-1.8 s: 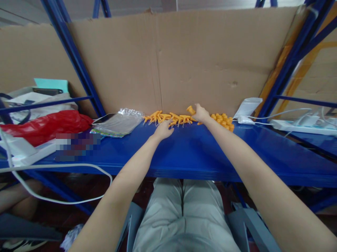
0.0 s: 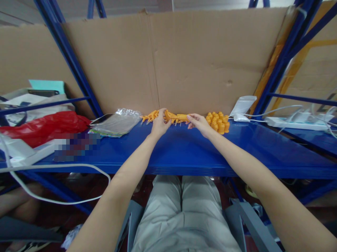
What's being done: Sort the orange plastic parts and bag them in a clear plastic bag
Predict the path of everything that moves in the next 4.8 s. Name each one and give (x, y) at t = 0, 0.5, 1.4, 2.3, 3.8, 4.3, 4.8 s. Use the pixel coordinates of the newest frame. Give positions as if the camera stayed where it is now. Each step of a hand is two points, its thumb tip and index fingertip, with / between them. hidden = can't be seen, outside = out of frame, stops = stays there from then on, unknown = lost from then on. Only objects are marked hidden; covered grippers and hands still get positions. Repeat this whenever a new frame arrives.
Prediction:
orange plastic sleeve: (183, 117) (184, 117) (184, 121) (184, 120) (187, 119) stops
orange T-handle corkscrew: (170, 116) (170, 117) (170, 121) (171, 116) (173, 123) (173, 128) (174, 129)
left hand: (169, 120)/(167, 109) (170, 122)/(169, 112) (170, 125)/(169, 116) (169, 121)/(168, 110) (173, 127)/(170, 119) (177, 129)/(174, 126) (177, 130)/(176, 132)
right hand: (184, 115)/(185, 117) (183, 119)/(186, 118) (184, 125)/(184, 120) (186, 116)/(190, 121) (193, 120)/(188, 116) (193, 117)/(188, 115) (194, 116)/(188, 115)

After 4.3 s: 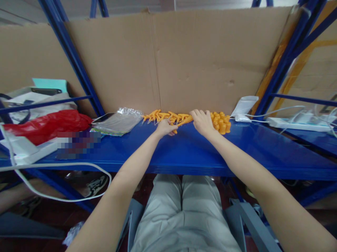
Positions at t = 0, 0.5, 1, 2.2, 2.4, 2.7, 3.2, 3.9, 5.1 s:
orange plastic sleeve: (189, 120) (191, 119) (204, 115) (208, 122) hidden hidden hidden hidden hidden
left hand: (178, 128)/(176, 126) (178, 130)/(177, 131) (175, 128)/(174, 131) (174, 128)/(173, 119) (174, 127)/(174, 117) (173, 125)/(174, 114) (172, 124)/(176, 119) (173, 134)/(176, 130) (168, 130)/(163, 118)
right hand: (194, 117)/(189, 115) (195, 115)/(189, 114) (202, 117)/(204, 114) (204, 121)/(205, 121) (196, 118)/(195, 120) (185, 129)/(179, 124) (178, 138)/(173, 136) (179, 140)/(173, 139) (186, 118)/(183, 109)

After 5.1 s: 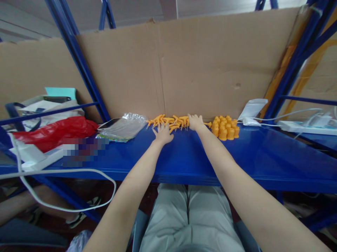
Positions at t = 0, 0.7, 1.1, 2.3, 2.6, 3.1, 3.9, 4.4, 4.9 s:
orange plastic sleeve: (198, 122) (198, 122) (198, 122) (195, 117) (191, 120) (182, 122) (190, 122) stops
orange T-handle corkscrew: (209, 125) hidden hidden (183, 121) (176, 125) (170, 124) (177, 122) stops
left hand: (172, 135)/(168, 123) (174, 136)/(171, 124) (175, 136)/(173, 124) (178, 131)/(180, 117) (174, 130)/(176, 121) (169, 127)/(169, 120) (175, 126)/(176, 121) stops
right hand: (191, 122)/(188, 114) (202, 126)/(205, 122) (201, 126)/(200, 123) (186, 117)/(184, 117) (181, 121)/(178, 121) (176, 123)/(172, 123) (193, 116)/(195, 124) (191, 128)/(192, 123) (194, 126)/(192, 119)

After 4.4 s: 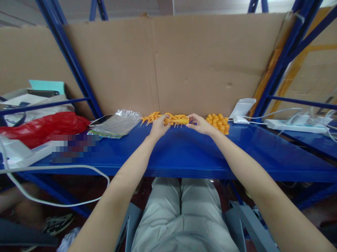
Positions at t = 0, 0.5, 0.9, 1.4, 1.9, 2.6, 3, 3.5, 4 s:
orange plastic sleeve: (184, 121) (185, 120) (188, 120) (196, 123) (203, 125) stops
left hand: (168, 123)/(169, 118) (169, 124)/(170, 119) (169, 125)/(170, 120) (168, 124)/(170, 120) (169, 125)/(170, 120) (169, 125)/(171, 120) (167, 123)/(172, 121) (178, 113)/(184, 113) (186, 120)/(193, 115)
right hand: (185, 125)/(186, 120) (187, 123)/(186, 116) (192, 122)/(187, 118) unknown

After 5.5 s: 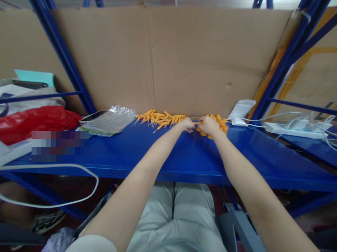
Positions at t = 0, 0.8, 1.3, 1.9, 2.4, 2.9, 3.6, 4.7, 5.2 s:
orange T-handle corkscrew: (194, 124) (178, 107) (183, 123) (174, 119) (171, 116) (168, 116) (169, 117) (169, 124) (170, 125)
orange plastic sleeve: hidden (200, 136) (200, 136) (200, 136) (200, 136) (201, 136) (203, 137) (189, 124) (191, 125)
left hand: (194, 129)/(196, 128) (182, 126)/(189, 127) (178, 128)/(184, 118) (171, 123)/(173, 115) (168, 119)/(170, 111) (165, 120)/(165, 111) (166, 121)/(168, 112) (164, 127)/(170, 122) (164, 128)/(168, 122)
right hand: (199, 122)/(197, 123) (186, 115)/(185, 116) (184, 110)/(189, 117) (188, 113)/(186, 116) (191, 111)/(186, 114) (196, 132)/(194, 133) (197, 132)/(194, 132) (191, 119)/(190, 118) (194, 120)/(192, 120)

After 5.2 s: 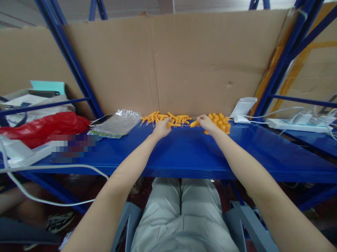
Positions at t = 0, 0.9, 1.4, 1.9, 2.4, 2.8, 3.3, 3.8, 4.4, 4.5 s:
orange plastic sleeve: (194, 124) (192, 125) (187, 126) stops
right hand: (197, 119)/(195, 119) (195, 123)/(195, 123) (189, 124)/(191, 123) (191, 119)/(192, 125) (189, 125)/(191, 125) (190, 118)/(192, 129) (192, 119)/(193, 129) (191, 121)/(193, 131) (190, 122)/(190, 126) (191, 124)/(191, 126)

